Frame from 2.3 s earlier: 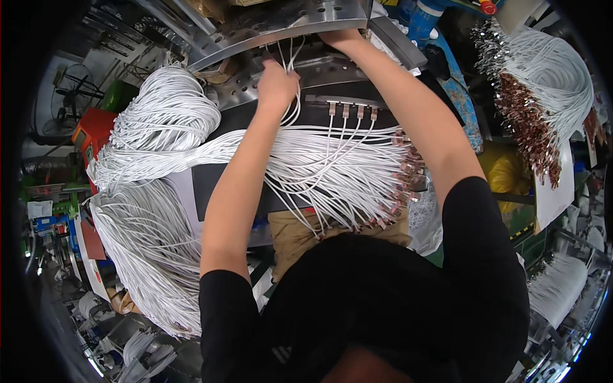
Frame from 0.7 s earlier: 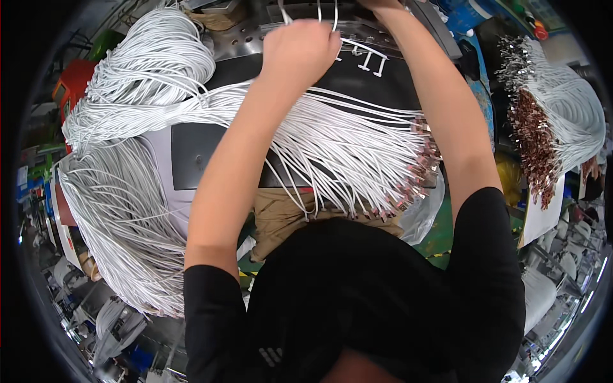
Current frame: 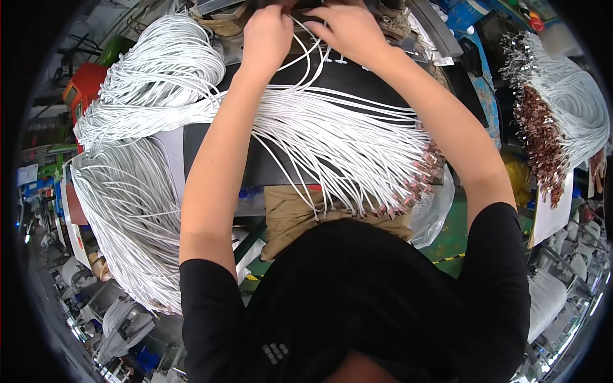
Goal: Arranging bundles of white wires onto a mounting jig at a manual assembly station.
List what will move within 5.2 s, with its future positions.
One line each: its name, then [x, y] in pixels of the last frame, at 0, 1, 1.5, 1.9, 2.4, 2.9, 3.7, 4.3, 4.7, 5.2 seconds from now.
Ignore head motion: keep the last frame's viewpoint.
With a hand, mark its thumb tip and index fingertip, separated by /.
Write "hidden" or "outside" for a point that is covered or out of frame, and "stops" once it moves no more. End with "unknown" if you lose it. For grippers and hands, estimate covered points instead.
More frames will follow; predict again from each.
bunch of four white cables: [305, 43] [312, 46] [305, 51] [321, 44] [319, 43] [312, 50] [317, 47] [322, 37] stops
left hand: [284, 12]/[286, 3] [289, 12]/[287, 2] [286, 25]/[283, 18] [306, 12]/[304, 2] [309, 12]/outside [300, 12]/outside [305, 13]/outside [315, 9]/outside [262, 197]/[278, 212] [242, 189]/[251, 189]
right hand: [311, 24]/[312, 14] [319, 9]/[319, 1] [303, 9]/[303, 5] outside outside [318, 17]/[323, 8] [317, 15]/outside [330, 9]/[338, 0] [508, 139]/[494, 135] [396, 209]/[412, 183]

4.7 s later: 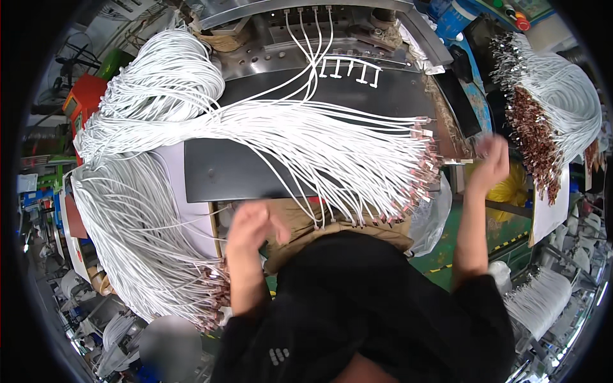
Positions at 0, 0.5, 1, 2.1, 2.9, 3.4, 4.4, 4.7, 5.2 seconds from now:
white plastic runner: [351, 69] [351, 69] [351, 69] [380, 86] hidden hidden hidden hidden hidden
bunch of four white cables: hidden hidden hidden hidden [349, 86] [322, 86] [332, 83] [343, 161] [329, 93]
left hand: [262, 210]/[278, 225] [242, 205]/[250, 205] [247, 210]/[253, 211] [314, 128]/[312, 109] [294, 98]/[285, 99] [279, 87]/[278, 93] [308, 83]/[300, 73] [361, 151]/[365, 157] [346, 77]/[353, 81]
right hand: [496, 139]/[483, 137] [393, 219]/[407, 192] [399, 232]/[400, 210] [393, 87]/[390, 81] [418, 129]/[434, 97] [350, 107]/[349, 90] [366, 92]/[365, 82] [361, 126]/[353, 110] [370, 103]/[369, 100]

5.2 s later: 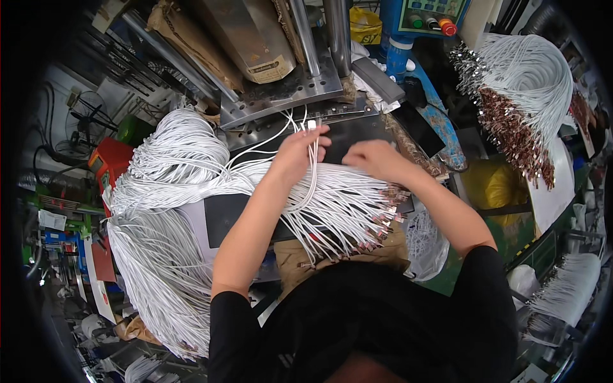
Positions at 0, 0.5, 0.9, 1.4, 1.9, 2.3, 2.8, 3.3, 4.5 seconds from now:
slotted metal jig bar: [332, 115] [332, 115] [335, 124] [333, 120] [333, 118] [338, 121] [340, 123] [340, 126] [333, 136]
bunch of four white cables: [312, 148] [317, 150] [325, 155] [327, 157] [326, 157] [329, 156] [334, 155] [330, 157] [343, 164]
left hand: [323, 132]/[330, 134] [324, 135]/[326, 136] [334, 145]/[338, 149] [335, 139]/[339, 143] [335, 142]/[340, 149] [329, 141]/[333, 147] [338, 142]/[337, 149] [321, 139]/[324, 147] [340, 158]/[329, 159]
right hand: [346, 150]/[347, 147] [344, 122]/[335, 108] [344, 124]/[339, 130] [344, 130]/[342, 124] [346, 132]/[342, 125] [348, 135]/[347, 130] [347, 139]/[348, 133] [348, 139]/[351, 132] [348, 149]/[348, 140]

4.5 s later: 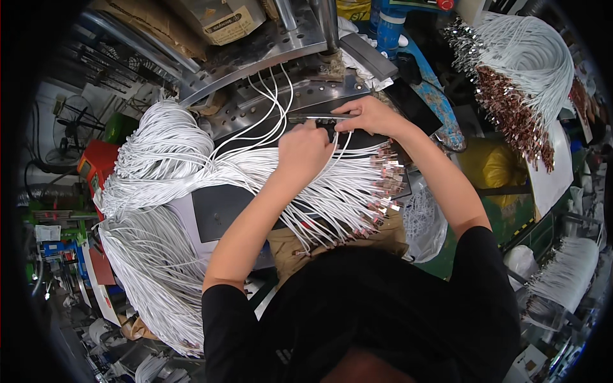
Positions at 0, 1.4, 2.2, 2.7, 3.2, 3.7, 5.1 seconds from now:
slotted metal jig bar: [321, 117] [318, 127] [312, 127] [281, 60] hidden hidden hidden
bunch of four white cables: [333, 146] [325, 158] [324, 154] [287, 96] [283, 101] [283, 98] [280, 104]
left hand: [330, 140]/[319, 142] [268, 91]/[284, 97] [325, 177]/[322, 167] [308, 126]/[297, 133] [264, 92]/[258, 88] [263, 81]/[255, 64] [255, 241]/[260, 241]
right hand: [338, 130]/[338, 120] [286, 41]/[286, 43] [348, 121]/[347, 109] [303, 47]/[304, 42] [283, 62]/[282, 52] [279, 77]/[281, 58] [395, 235]/[398, 212]

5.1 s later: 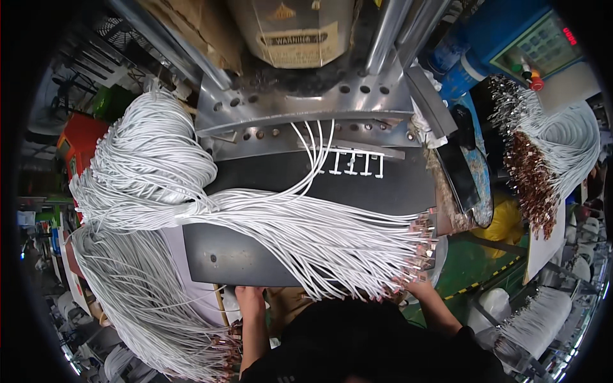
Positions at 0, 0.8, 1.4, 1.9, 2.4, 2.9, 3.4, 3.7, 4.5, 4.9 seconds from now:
slotted metal jig bar: [366, 150] [366, 150] [366, 150] [366, 150] [366, 150] [366, 150] [366, 150] [366, 150] [366, 150] [351, 145]
bunch of four white cables: hidden hidden hidden [320, 151] [352, 158] [341, 174] [329, 169] [332, 182] [334, 176] [340, 173]
left hand: [250, 271]/[255, 272] [330, 253]/[336, 241] [257, 152]/[253, 141] [215, 155]/[215, 156] [293, 181]/[283, 180] [289, 173]/[277, 174] [281, 163]/[272, 169] [325, 161]/[307, 168] [348, 157]/[358, 158] [355, 158]/[354, 157]
right hand: [395, 281]/[401, 256] [394, 224]/[386, 202] [417, 268]/[418, 274] [448, 233]/[446, 229] [382, 189]/[385, 140] [396, 179]/[387, 164] [377, 183]/[369, 160] [365, 186]/[359, 167] [374, 190]/[373, 183] [368, 162]/[365, 144]

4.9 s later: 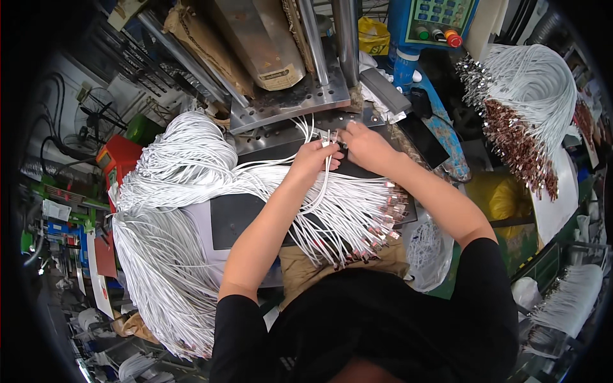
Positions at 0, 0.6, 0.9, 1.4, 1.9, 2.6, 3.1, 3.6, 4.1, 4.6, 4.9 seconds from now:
slotted metal jig bar: [329, 133] [333, 131] [336, 128] [335, 140] [343, 130] [342, 141] [349, 139] [337, 150] [337, 150] [337, 150] [341, 147]
slotted metal jig bar: hidden hidden hidden hidden hidden hidden hidden hidden hidden [295, 122] [325, 131]
white plastic runner: hidden hidden hidden hidden hidden hidden hidden hidden hidden [312, 133] [325, 136]
bunch of four white cables: [305, 127] [305, 127] [305, 127] [305, 127] [305, 127] [305, 127] [305, 127] [305, 127] [287, 124] hidden hidden
bunch of four white cables: [328, 159] [340, 161] [336, 163] [338, 167] [343, 165] [340, 170] [341, 167] [340, 178] [340, 178] [340, 178] [340, 171]
left hand: [335, 144]/[337, 146] [352, 152]/[351, 156] [343, 147]/[343, 157] [345, 146]/[346, 154] [341, 151]/[341, 159] [343, 147]/[342, 157] [329, 149]/[331, 158] [271, 109]/[284, 116] [291, 135]/[299, 145] [263, 163]/[262, 161] [347, 186]/[344, 181]
right hand: [347, 148]/[343, 135] [354, 137]/[350, 131] [358, 140]/[353, 133] [352, 152]/[348, 143] [356, 143]/[355, 136] [353, 153]/[351, 143] [355, 153]/[354, 145] [336, 107]/[337, 98] [307, 77]/[309, 72] [332, 120]/[329, 107] [369, 151]/[365, 140]

